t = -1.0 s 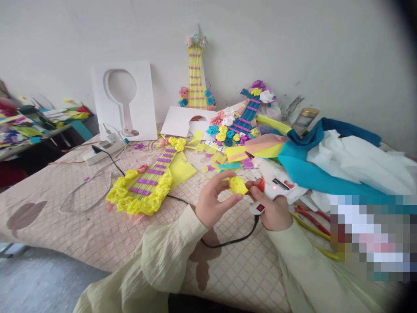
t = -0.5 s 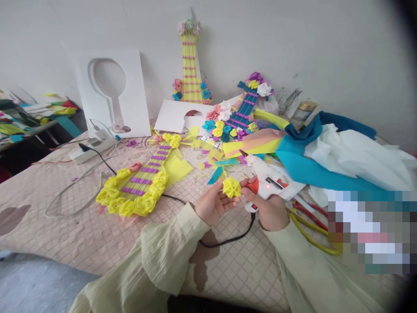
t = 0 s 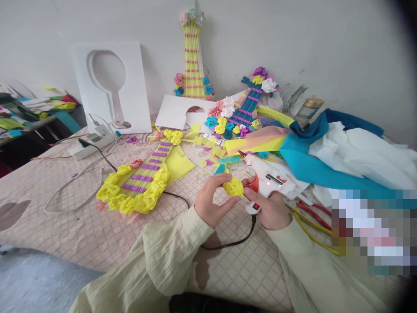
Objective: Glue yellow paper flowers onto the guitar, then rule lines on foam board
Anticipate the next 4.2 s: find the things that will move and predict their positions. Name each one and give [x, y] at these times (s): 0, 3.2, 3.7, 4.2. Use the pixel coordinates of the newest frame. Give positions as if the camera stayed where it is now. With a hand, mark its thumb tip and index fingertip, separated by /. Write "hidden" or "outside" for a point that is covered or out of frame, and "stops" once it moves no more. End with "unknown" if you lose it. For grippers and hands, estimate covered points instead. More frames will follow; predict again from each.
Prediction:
yellow paper flower: [234, 187] [208, 179] [208, 179] [199, 180]
white hot glue gun: [268, 178] hidden hidden [270, 197]
left hand: [239, 201]/[233, 181] [208, 191]/[212, 169] [209, 192]/[212, 169] [200, 192]/[195, 169]

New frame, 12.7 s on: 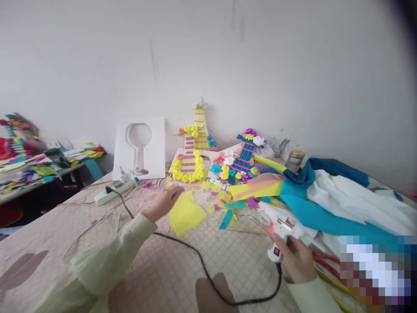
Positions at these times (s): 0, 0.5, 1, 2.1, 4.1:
white hot glue gun: [283, 226] [282, 228] hidden [234, 226] [138, 204]
yellow paper sheet: [187, 214] [187, 214] [189, 212] [185, 203] [185, 203]
left hand: [181, 192]/[185, 194] [183, 242]/[188, 240] [183, 218]/[181, 201] [239, 287]/[236, 258] [139, 217]/[134, 218]

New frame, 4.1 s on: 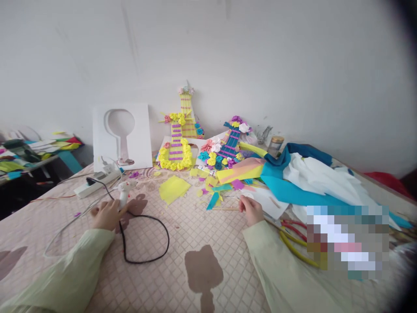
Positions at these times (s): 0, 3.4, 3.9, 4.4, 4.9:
right hand: [240, 195]/[241, 208] [234, 200]/[235, 214] [232, 202]/[233, 216] [229, 192]/[231, 206] [207, 125]/[208, 127]

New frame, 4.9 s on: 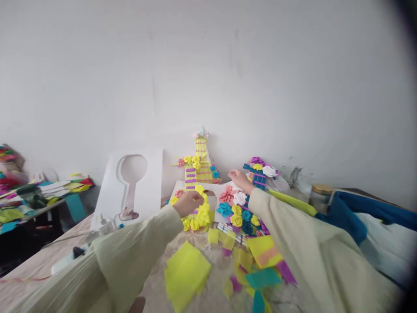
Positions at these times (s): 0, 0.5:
left hand: [202, 200]/[202, 203] [197, 180]/[190, 179]
right hand: [228, 171]/[229, 174] [210, 157]/[211, 157]

